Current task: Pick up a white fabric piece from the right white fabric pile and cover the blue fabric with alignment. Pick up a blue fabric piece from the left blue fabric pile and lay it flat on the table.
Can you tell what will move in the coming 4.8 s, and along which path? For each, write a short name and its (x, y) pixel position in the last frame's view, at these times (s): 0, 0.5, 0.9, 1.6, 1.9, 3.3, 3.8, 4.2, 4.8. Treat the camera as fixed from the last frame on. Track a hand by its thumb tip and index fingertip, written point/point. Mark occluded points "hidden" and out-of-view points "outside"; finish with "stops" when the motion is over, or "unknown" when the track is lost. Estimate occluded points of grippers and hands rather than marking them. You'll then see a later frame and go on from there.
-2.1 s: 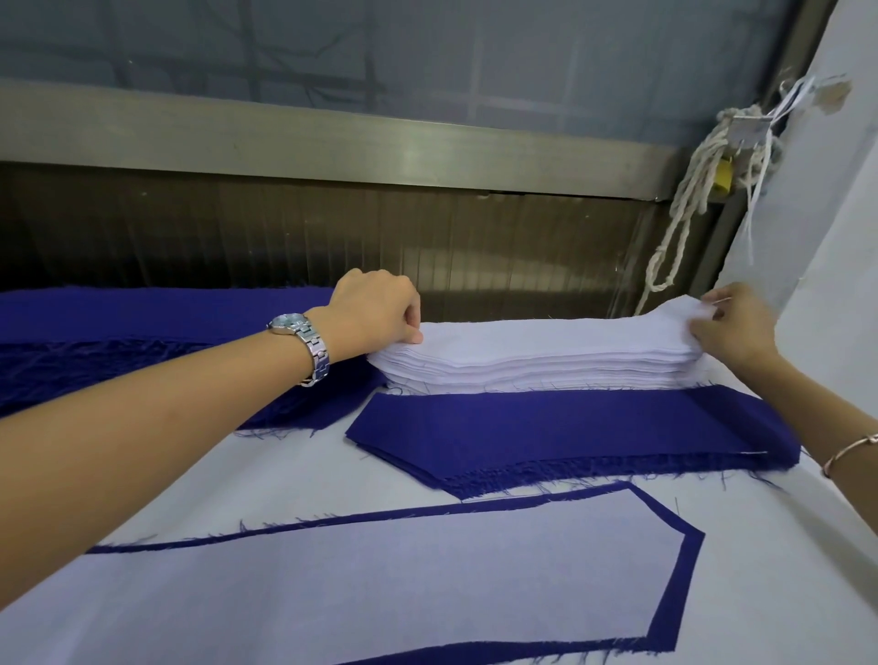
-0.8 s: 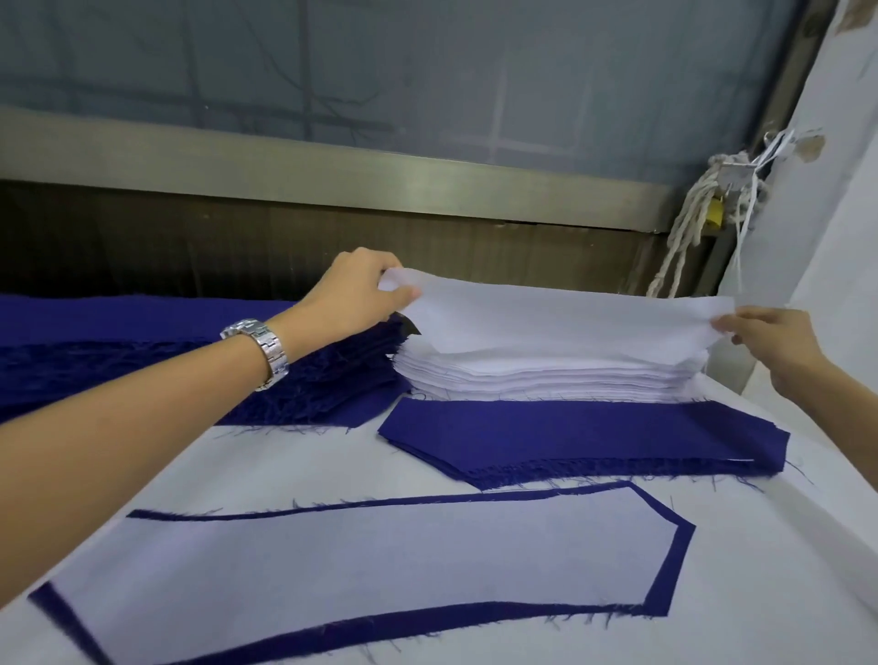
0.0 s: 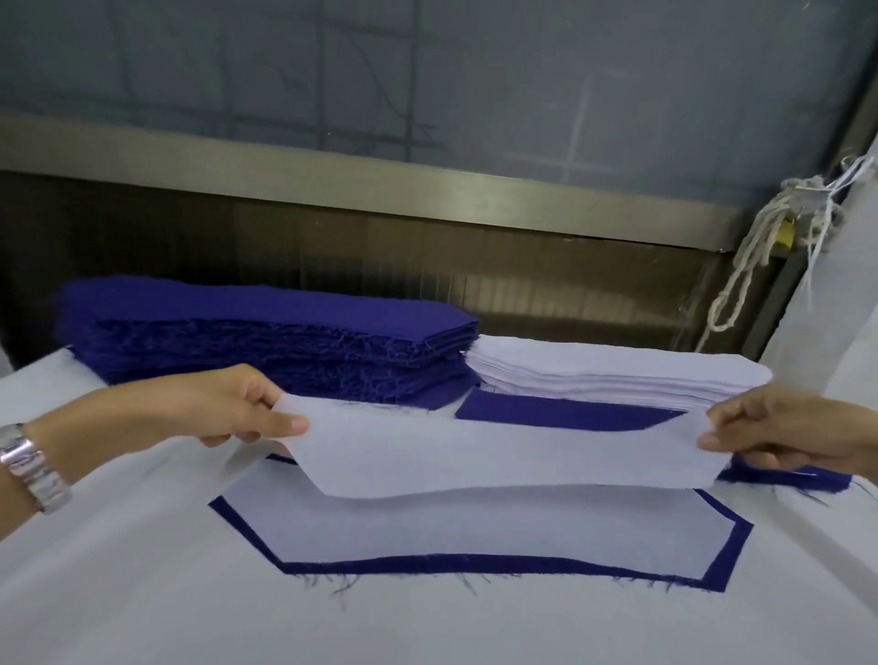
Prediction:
white fabric piece: (505, 452) (482, 516) stops
blue fabric piece: (274, 306) (274, 306) (274, 306) (274, 306) (274, 306) (274, 306) (293, 315) (303, 314) (304, 312)
left hand: (313, 427)/(312, 443) (278, 482)/(254, 500) (280, 485)/(213, 476) (244, 439)/(192, 458) (256, 302)/(244, 321) (324, 301)/(330, 292) (322, 304)/(335, 289) (322, 303)/(336, 288) (325, 301)/(338, 277)
right hand: (702, 456)/(724, 463) (700, 509)/(716, 516) (699, 517)/(728, 507) (695, 485)/(716, 473) (595, 388)/(596, 398) (436, 305)/(436, 306) (436, 303)/(437, 286) (439, 294)/(436, 284) (441, 280)/(445, 281)

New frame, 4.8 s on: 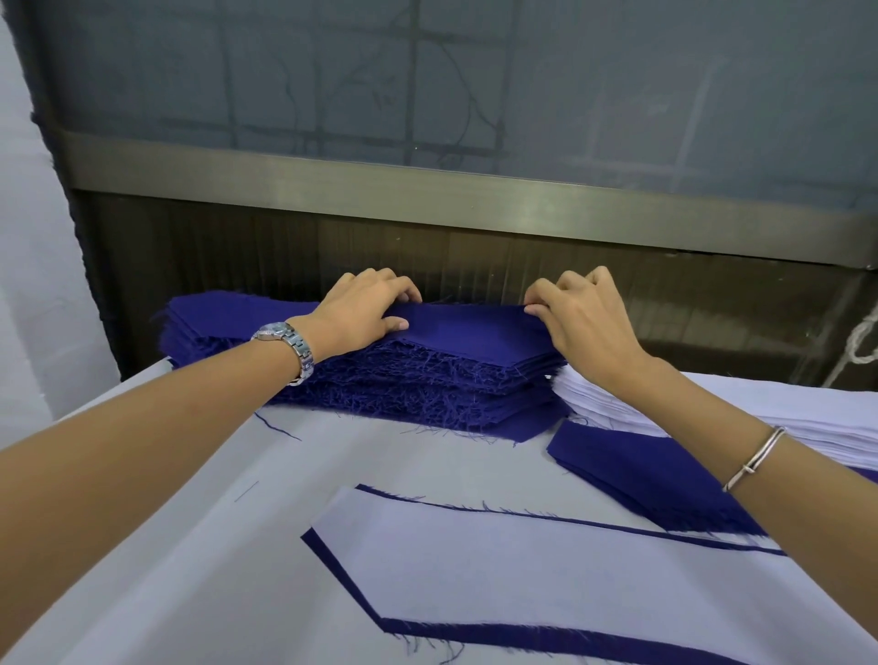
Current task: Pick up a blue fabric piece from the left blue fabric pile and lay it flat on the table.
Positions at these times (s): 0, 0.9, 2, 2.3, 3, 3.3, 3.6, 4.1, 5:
blue fabric piece: (395, 335) (386, 320) (531, 373) (624, 493) (620, 594) stops
left hand: (406, 319)/(418, 294) (289, 309)/(295, 298) (260, 301)/(264, 314) (310, 396)/(307, 407) (332, 484)/(322, 497) (332, 486)/(316, 495) (331, 510)/(303, 506) (334, 489)/(325, 447) (372, 533)/(344, 506)
right hand: (532, 300)/(534, 301) (530, 338)/(528, 334) (752, 362)/(733, 363) (841, 465)/(812, 454) (843, 572)/(806, 568) (846, 567)/(815, 564) (852, 587)/(858, 579) outside/(859, 560) (871, 583)/(825, 562)

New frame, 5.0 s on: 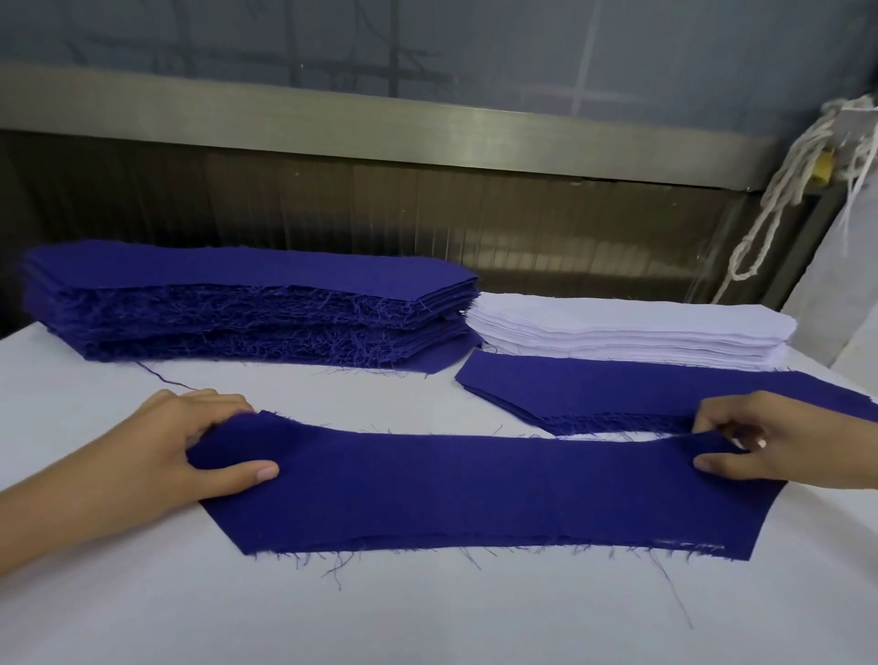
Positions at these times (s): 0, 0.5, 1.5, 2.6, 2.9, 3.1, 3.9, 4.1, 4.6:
blue fabric piece: (483, 488) (487, 494) (672, 372) (664, 387) stops
left hand: (266, 468)/(247, 449) (243, 453)/(264, 440) (474, 338)/(470, 348) (487, 368)/(476, 382) (483, 374)/(456, 386) (471, 366)/(445, 386) (297, 246)/(297, 246) (269, 246)/(261, 238) (265, 259)/(264, 243)
right hand: (705, 455)/(683, 447) (720, 474)/(702, 468) (836, 377)/(870, 392) (847, 389)/outside (834, 390)/(847, 400) (833, 388)/outside (487, 265)/(479, 268) (449, 262)/(456, 269) (437, 263)/(446, 259)

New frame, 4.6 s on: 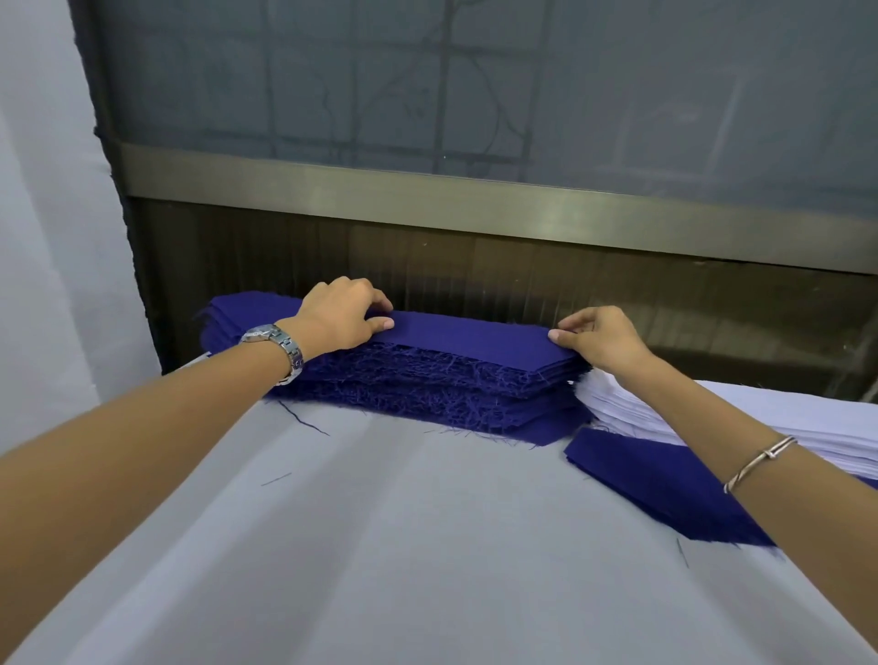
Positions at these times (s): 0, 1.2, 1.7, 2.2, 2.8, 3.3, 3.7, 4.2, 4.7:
blue fabric piece: (401, 330) (407, 320) (432, 302) (573, 410) (620, 581) (626, 589) (621, 587) (614, 590) (614, 590)
left hand: (391, 318)/(390, 303) (329, 301)/(330, 281) (306, 252)/(295, 238) (400, 339)/(400, 340) (410, 486)/(369, 490) (406, 503)/(358, 476) (391, 491)/(356, 463) (403, 443)/(366, 460) (624, 413)/(606, 412)
right hand: (548, 332)/(555, 329) (582, 317)/(581, 311) (651, 300)/(653, 291) (814, 411)/(788, 422) outside outside outside outside outside

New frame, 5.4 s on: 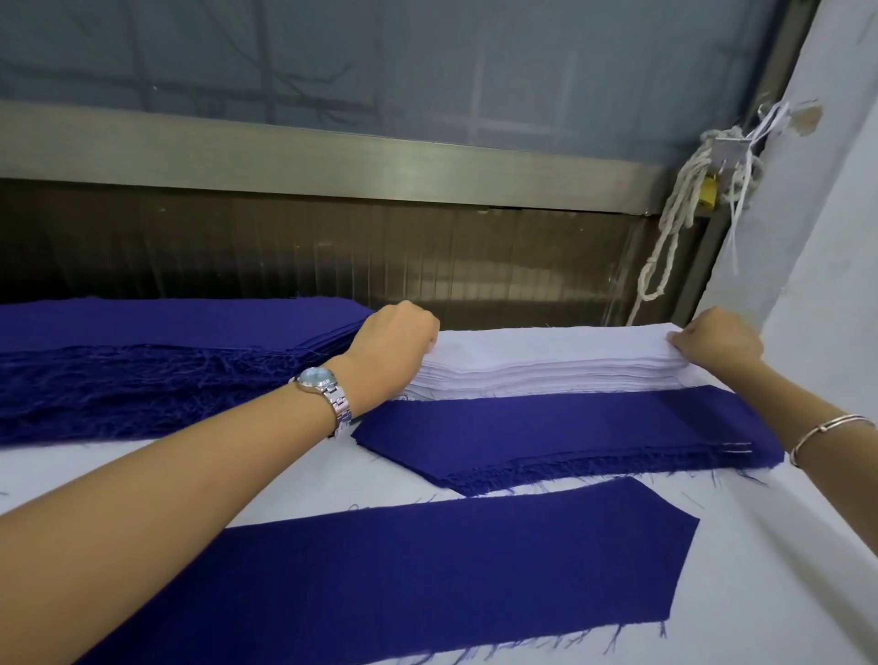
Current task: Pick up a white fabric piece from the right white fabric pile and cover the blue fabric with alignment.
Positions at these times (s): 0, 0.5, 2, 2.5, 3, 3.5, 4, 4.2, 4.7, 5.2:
white fabric piece: (551, 346) (549, 345) (554, 330) (475, 354) (407, 513) (406, 571) (400, 569) (397, 568) (398, 568) (390, 568)
left hand: (403, 336)/(417, 346) (434, 339)/(423, 338) (428, 286)/(419, 286) (276, 336)/(270, 360) (133, 504)/(153, 512) (90, 582)/(96, 586) (109, 576)/(67, 590) (86, 578)/(71, 597) (90, 585)/(46, 600) (23, 594)/(9, 586)
right hand: (670, 335)/(694, 346) (666, 334)/(671, 319) (708, 305)/(709, 309) (681, 299)/(674, 303) (645, 448)/(648, 453) (641, 494)/(642, 497) (636, 489)/(647, 495) (639, 492)/(653, 493) (639, 494)/(651, 492) (649, 495)/(669, 488)

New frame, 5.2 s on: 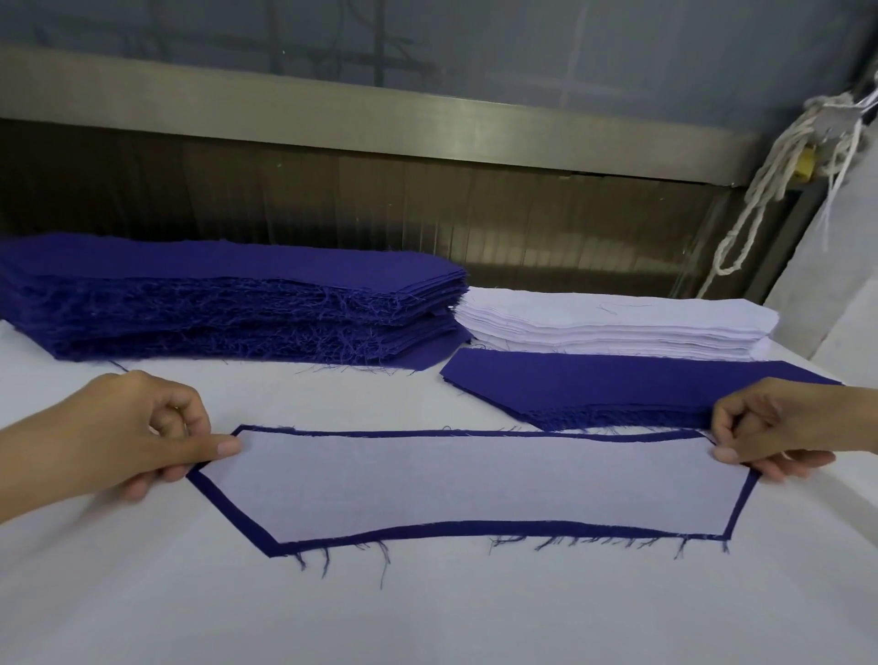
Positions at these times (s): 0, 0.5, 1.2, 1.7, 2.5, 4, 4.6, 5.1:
white fabric piece: (617, 310) (617, 310) (617, 310) (608, 313) (615, 309) (573, 309) (486, 447) (482, 475)
left hand: (234, 445)/(197, 452) (277, 379)/(261, 394) (476, 301)/(497, 284) (501, 285)/(492, 292) (500, 292)/(491, 289) (409, 258)/(408, 281) (272, 417)/(228, 442) (268, 449)/(194, 451)
right hand: (710, 452)/(729, 450) (726, 388)/(732, 403) (769, 309)/(756, 317) (745, 298)/(753, 320) (758, 303)/(752, 298) (763, 308)/(761, 320) (720, 411)/(730, 423) (704, 449)/(737, 455)

